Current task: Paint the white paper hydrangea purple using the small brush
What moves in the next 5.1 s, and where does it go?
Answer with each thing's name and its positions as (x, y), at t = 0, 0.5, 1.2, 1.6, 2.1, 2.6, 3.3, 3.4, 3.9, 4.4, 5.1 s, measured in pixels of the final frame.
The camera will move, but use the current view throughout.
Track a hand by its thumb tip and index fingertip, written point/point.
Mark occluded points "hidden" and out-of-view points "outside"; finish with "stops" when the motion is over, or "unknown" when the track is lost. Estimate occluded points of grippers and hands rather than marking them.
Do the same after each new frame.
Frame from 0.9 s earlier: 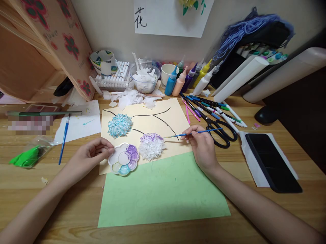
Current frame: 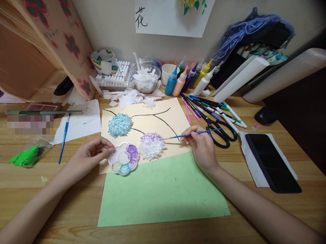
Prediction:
small blue paintbrush: (193, 134) (194, 134) (194, 135) (194, 135) (198, 135) (201, 137) (202, 138) (200, 138) (204, 140) (202, 139) (175, 165)
right hand: (190, 131)/(188, 135) (192, 131)/(189, 135) (191, 132)/(188, 136) (192, 132)/(188, 136) (194, 132)/(190, 136) (198, 134)/(194, 138) (197, 134)/(193, 139) (196, 135)/(191, 139) (199, 135)/(194, 140) (195, 135)/(189, 140) (175, 167)/(162, 164)

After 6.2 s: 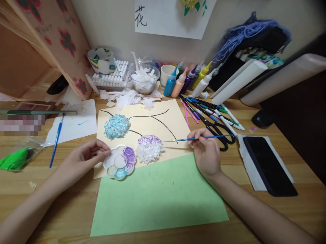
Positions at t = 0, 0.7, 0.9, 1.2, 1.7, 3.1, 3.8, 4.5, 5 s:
small blue paintbrush: (198, 138) (195, 140) (199, 141) (200, 144) (200, 149) (197, 152) (200, 159) (201, 165) (160, 176)
right hand: (197, 137)/(197, 140) (192, 139)/(191, 142) (192, 139)/(191, 143) (193, 142)/(191, 146) (193, 146)/(189, 151) (191, 150)/(182, 152) (189, 156)/(182, 158) (190, 162)/(181, 163) (160, 178)/(146, 171)

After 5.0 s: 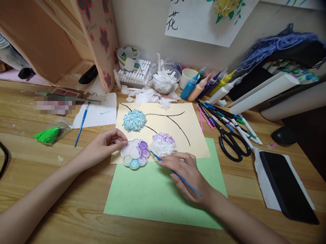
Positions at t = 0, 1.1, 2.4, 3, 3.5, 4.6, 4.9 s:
small blue paintbrush: (174, 171) (214, 165) (214, 164) (212, 164) (186, 178) (208, 154) (208, 155)
right hand: (173, 173)/(161, 164) (205, 160)/(193, 160) (207, 160)/(194, 160) (204, 159)/(192, 159) (181, 174)/(171, 171) (203, 151)/(197, 154) (203, 153)/(196, 154)

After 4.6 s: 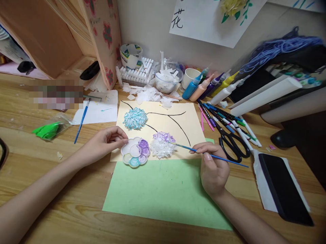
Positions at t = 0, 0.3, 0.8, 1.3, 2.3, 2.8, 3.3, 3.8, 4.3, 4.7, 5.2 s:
small blue paintbrush: (209, 155) (209, 155) (210, 157) (210, 156) (209, 156) (202, 165) (179, 173) (215, 156) (211, 155) (210, 157) (210, 159)
right hand: (204, 151)/(198, 153) (204, 153)/(196, 154) (204, 154)/(195, 155) (203, 153)/(194, 155) (204, 153)/(193, 154) (201, 165)/(190, 163) (179, 175)/(165, 166) (212, 154)/(204, 156) (210, 153)/(202, 156) (209, 155)/(200, 158) (208, 157)/(199, 159)

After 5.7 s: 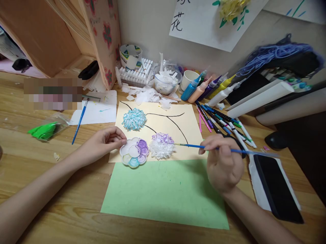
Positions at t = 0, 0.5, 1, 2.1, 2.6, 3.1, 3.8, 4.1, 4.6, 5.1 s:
small blue paintbrush: (224, 150) (189, 124) (176, 123) (178, 114) (177, 113) (173, 118) (164, 136) (192, 121) (177, 127) (177, 128)
right hand: (218, 145)/(204, 151) (183, 122)/(177, 137) (169, 124)/(168, 137) (174, 110)/(173, 129) (173, 109)/(173, 125) (169, 113)/(170, 131) (153, 137)/(150, 145) (181, 121)/(175, 137) (170, 126)/(170, 139) (172, 123)/(171, 136)

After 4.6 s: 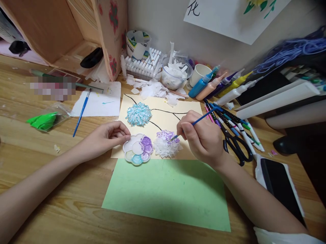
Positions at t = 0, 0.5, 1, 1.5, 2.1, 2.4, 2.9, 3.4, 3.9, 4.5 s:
small blue paintbrush: (191, 126) (190, 127) (198, 123) (181, 139) (213, 121) (193, 126) (192, 127) (203, 129) (196, 130) (197, 131)
right hand: (183, 125)/(181, 138) (186, 121)/(181, 135) (187, 121)/(183, 136) (170, 139)/(163, 145) (200, 121)/(190, 137) (185, 124)/(182, 138) (184, 127)/(180, 139) (186, 129)/(180, 141) (183, 131)/(178, 142) (183, 132)/(179, 142)

